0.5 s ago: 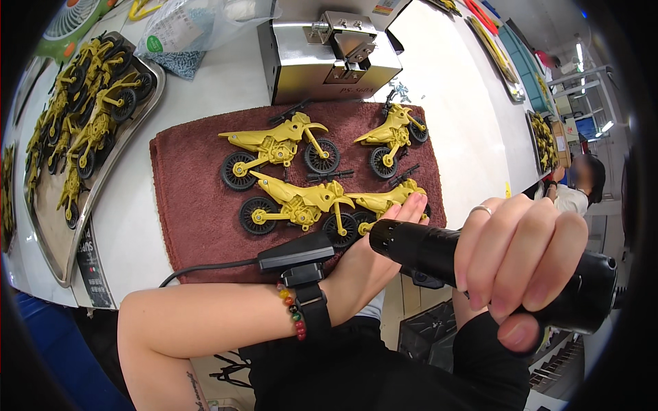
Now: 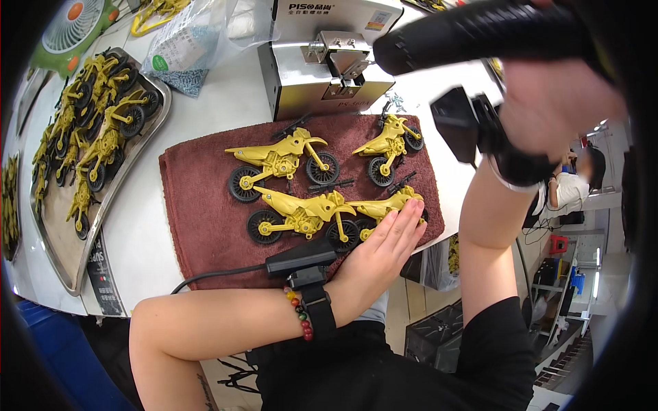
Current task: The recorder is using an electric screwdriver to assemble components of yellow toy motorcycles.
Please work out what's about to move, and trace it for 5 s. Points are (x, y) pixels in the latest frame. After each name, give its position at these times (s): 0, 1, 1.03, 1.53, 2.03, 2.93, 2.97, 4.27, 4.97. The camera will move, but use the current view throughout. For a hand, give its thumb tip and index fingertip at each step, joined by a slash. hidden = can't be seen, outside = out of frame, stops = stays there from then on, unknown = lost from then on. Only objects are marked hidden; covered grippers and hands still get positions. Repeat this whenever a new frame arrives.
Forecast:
black electric screwdriver: (493, 33) (476, 195) (476, 194) (474, 175) (446, 14) (504, 110) (504, 109) (507, 84) (516, 71)
left hand: (397, 253)/(417, 220) (388, 256)/(397, 229) (387, 256)/(396, 228) (386, 254)/(397, 221) (395, 253)/(414, 218) (378, 160)/(367, 140) (377, 160)/(367, 140) (368, 162)/(367, 139) (372, 163)/(373, 142)

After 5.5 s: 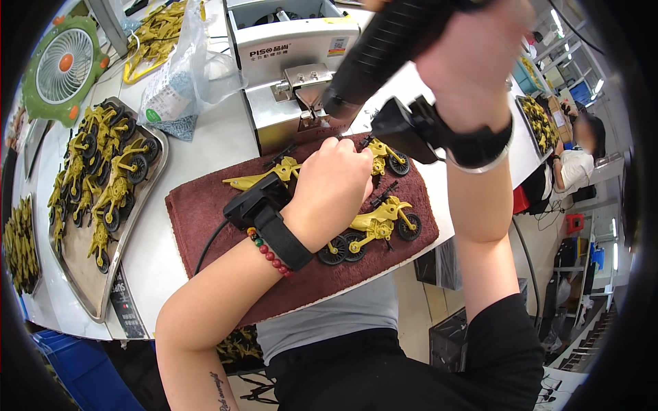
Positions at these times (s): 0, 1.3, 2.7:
black electric screwdriver: (406, 26) (503, 129) (522, 203)
right hand: outside (530, 111)/(525, 87) (591, 215)/(595, 179)

